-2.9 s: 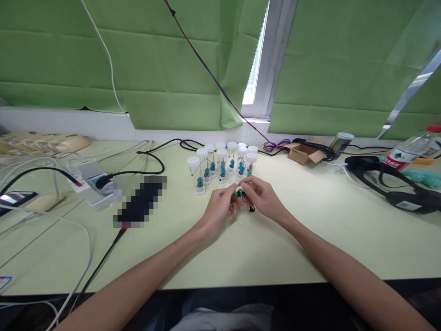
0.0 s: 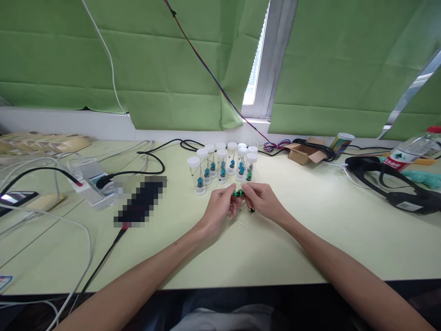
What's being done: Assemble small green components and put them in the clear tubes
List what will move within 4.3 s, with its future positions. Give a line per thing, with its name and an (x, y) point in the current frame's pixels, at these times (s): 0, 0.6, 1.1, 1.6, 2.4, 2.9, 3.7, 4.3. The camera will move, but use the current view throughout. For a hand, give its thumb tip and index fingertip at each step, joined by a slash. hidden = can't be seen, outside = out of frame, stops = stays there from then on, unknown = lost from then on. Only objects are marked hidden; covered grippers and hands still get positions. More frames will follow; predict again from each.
right hand: (242, 185)/(249, 203) (241, 190)/(239, 186) (242, 186)/(242, 193) (239, 192)/(240, 189) (242, 186)/(248, 204) (239, 190)/(241, 193) (242, 184)/(247, 202) (240, 189)/(244, 199)

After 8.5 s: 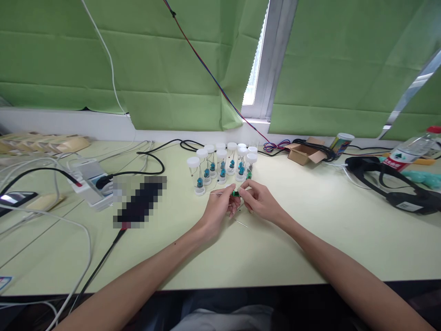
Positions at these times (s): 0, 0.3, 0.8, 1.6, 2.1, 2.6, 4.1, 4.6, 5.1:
right hand: (238, 189)/(242, 197) (239, 189)/(244, 201) (238, 190)/(243, 198) (241, 186)/(248, 206) (238, 191)/(246, 204) (238, 191)/(242, 199) (240, 188)/(247, 205) (240, 188)/(245, 202) (240, 187)/(246, 206)

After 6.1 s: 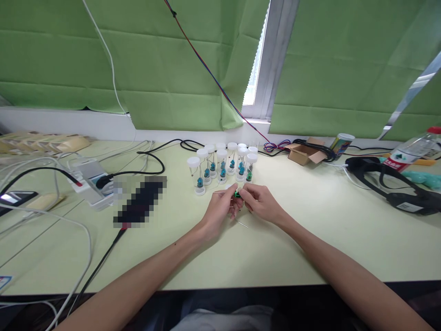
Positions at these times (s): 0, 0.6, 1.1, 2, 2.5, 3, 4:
small green component with thin stem: (237, 195) (239, 195) (242, 192) (239, 186) (244, 193) (246, 199) (249, 196)
left hand: (241, 185)/(240, 203) (244, 185)/(241, 206) (243, 183)/(244, 201) (246, 188)/(242, 193) (248, 195)/(244, 199) (249, 202)/(244, 207) (235, 196)/(238, 194)
right hand: (239, 190)/(246, 204) (240, 189)/(247, 205) (242, 184)/(246, 202) (244, 182)/(247, 202) (256, 173)/(252, 184) (247, 184)/(245, 183) (249, 181)/(246, 186)

